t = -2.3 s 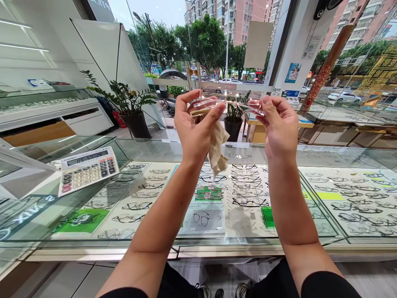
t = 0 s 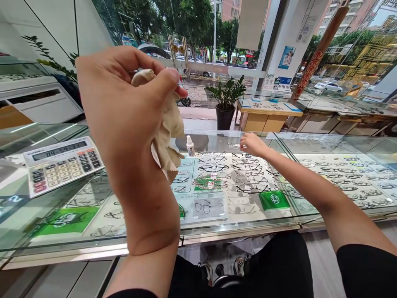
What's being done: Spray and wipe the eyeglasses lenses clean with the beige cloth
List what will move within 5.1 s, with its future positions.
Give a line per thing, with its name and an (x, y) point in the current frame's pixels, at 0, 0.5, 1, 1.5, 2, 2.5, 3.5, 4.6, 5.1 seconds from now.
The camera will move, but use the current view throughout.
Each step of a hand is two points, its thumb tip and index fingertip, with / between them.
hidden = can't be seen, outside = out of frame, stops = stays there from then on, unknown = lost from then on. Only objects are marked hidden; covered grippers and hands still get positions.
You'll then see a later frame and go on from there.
beige cloth: (168, 128) (168, 130) (169, 130) (173, 134) (208, 145) (218, 141) (226, 142) (231, 137) (217, 142)
thin metal eyeglasses with tag: (245, 143) (242, 142) (240, 142) (237, 119) (245, 115) (255, 111) (257, 104) (257, 102) (288, 81)
left hand: (182, 78)/(178, 84) (184, 78)/(183, 82) (181, 84)/(185, 72) (184, 82)/(191, 75) (221, 102)/(224, 99) (227, 107)/(228, 107) (245, 104)/(234, 113) (247, 100)/(237, 104) (230, 103)/(225, 110)
right hand: (241, 149)/(242, 150) (243, 150)/(243, 151) (237, 144)/(238, 140) (240, 124)/(238, 126) (245, 117)/(243, 119) (257, 115)/(252, 112) (262, 109)/(255, 113) (255, 106)/(253, 108) (282, 84)/(269, 86)

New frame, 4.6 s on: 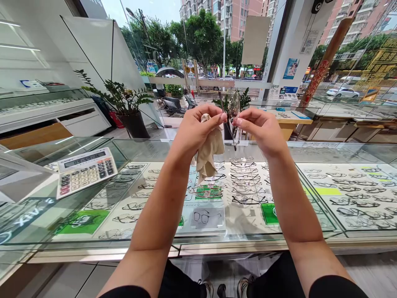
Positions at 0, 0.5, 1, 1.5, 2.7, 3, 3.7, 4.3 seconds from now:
beige cloth: (209, 150) (203, 153) (204, 155) (204, 160) (180, 171) stops
thin metal eyeglasses with tag: (234, 118) (262, 99) (241, 117) (234, 124) (255, 133) (257, 126) (232, 118) (236, 116)
small white spray bottle: hidden hidden hidden hidden (189, 156) (186, 131) (197, 116) (205, 129)
left hand: (229, 116)/(222, 119) (219, 117)/(215, 123) (221, 113)/(220, 122) (213, 93)/(229, 115) (197, 156)/(190, 152) (190, 125)/(189, 127) (189, 92)/(215, 126) (216, 106)/(212, 138)
right hand: (234, 121)/(237, 122) (259, 100)/(252, 101) (242, 116)/(246, 118) (236, 127)/(241, 131) (251, 114)/(251, 120) (261, 100)/(254, 110) (234, 123)/(236, 128) (235, 116)/(235, 123)

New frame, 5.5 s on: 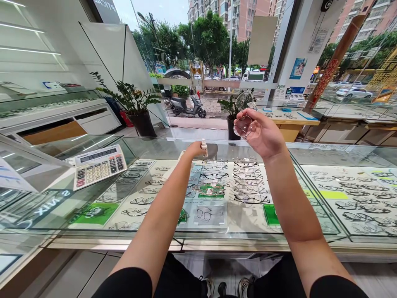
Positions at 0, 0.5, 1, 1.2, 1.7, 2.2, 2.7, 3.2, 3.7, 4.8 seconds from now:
beige cloth: (177, 166) (184, 168) (181, 160) (176, 132) hidden (227, 153) (237, 145) (237, 141) (246, 138) (223, 135)
thin metal eyeglasses with tag: (244, 117) (242, 116) (241, 116) (240, 114) (239, 114) (241, 114) (244, 117) (243, 121) (244, 123) (231, 129)
left hand: (209, 151)/(206, 148) (188, 154)/(182, 150) (179, 134)/(178, 138) (178, 114)/(179, 120) (223, 108)/(219, 120) (246, 129)/(242, 130) (243, 113)/(243, 127) (245, 115)/(239, 128) (246, 116)/(242, 124) (231, 119)/(227, 120)
right hand: (247, 108)/(243, 114) (246, 107)/(245, 114) (245, 108)/(243, 115) (243, 110)/(241, 115) (243, 110)/(241, 114) (243, 109)/(243, 113) (247, 110)/(249, 113) (243, 110)/(243, 113) (242, 108)/(241, 114) (229, 129)/(230, 131)

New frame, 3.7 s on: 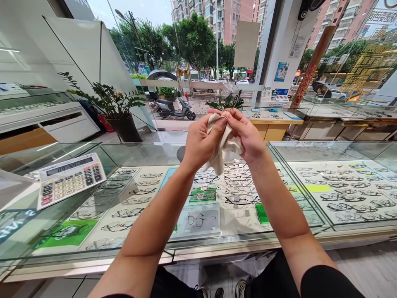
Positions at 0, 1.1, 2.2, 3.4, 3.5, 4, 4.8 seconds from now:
beige cloth: (222, 145) (206, 143) (202, 136) (169, 118) (157, 117) (160, 124) (151, 119)
thin metal eyeglasses with tag: (228, 126) (216, 132) (218, 122) (210, 98) (206, 96) (206, 100) (213, 99)
left hand: (230, 120)/(227, 127) (215, 123)/(212, 123) (185, 94)/(192, 110) (212, 123)/(184, 83) (199, 113)/(164, 75) (204, 113)/(172, 88) (161, 88)/(154, 94)
right hand: (225, 111)/(225, 118) (214, 132)/(216, 134) (230, 123)/(232, 129) (239, 119)/(243, 98) (230, 127)/(246, 86) (230, 122)/(242, 90) (241, 121)/(249, 84)

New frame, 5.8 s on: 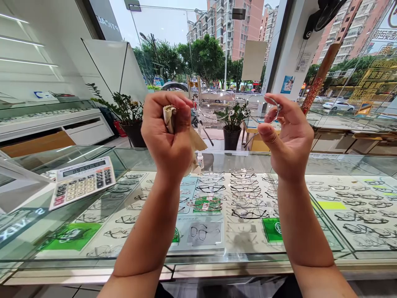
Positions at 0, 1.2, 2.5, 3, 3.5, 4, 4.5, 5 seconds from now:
beige cloth: (181, 131) (183, 131) (183, 131) (182, 131) (169, 134) (170, 131) (173, 133) (173, 133)
left hand: (194, 111)/(188, 108) (195, 111)/(188, 114) (191, 110)/(187, 110) (191, 109)/(189, 112) (184, 103)/(180, 113) (192, 107)/(180, 115) (191, 110)/(178, 115) (192, 112)/(178, 114)

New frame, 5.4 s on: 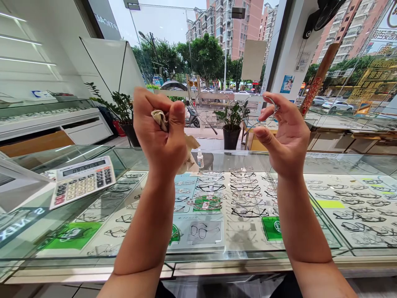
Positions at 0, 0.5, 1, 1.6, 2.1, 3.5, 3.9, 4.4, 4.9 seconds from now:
beige cloth: (173, 132) (174, 132) (179, 133) (180, 133) (183, 130) (180, 134) (190, 133) (194, 141) (211, 182)
thin metal eyeglasses with tag: (231, 110) (230, 110) (230, 109) (231, 110) (231, 110) (231, 107) (237, 114) (237, 114) (252, 114)
left hand: (187, 109)/(170, 114) (198, 109)/(188, 112) (191, 107)/(190, 102) (201, 112)/(192, 95) (227, 133)/(199, 93) (220, 120)/(191, 98) (226, 126)/(202, 103) (227, 119)/(205, 104) (229, 116)/(235, 133)
right hand: (258, 136)/(265, 96) (249, 137)/(265, 95) (250, 135)/(263, 97) (252, 130)/(262, 94) (253, 130)/(264, 94) (273, 114)/(266, 101) (271, 110)/(266, 114) (276, 109)/(258, 111) (246, 128)/(246, 124)

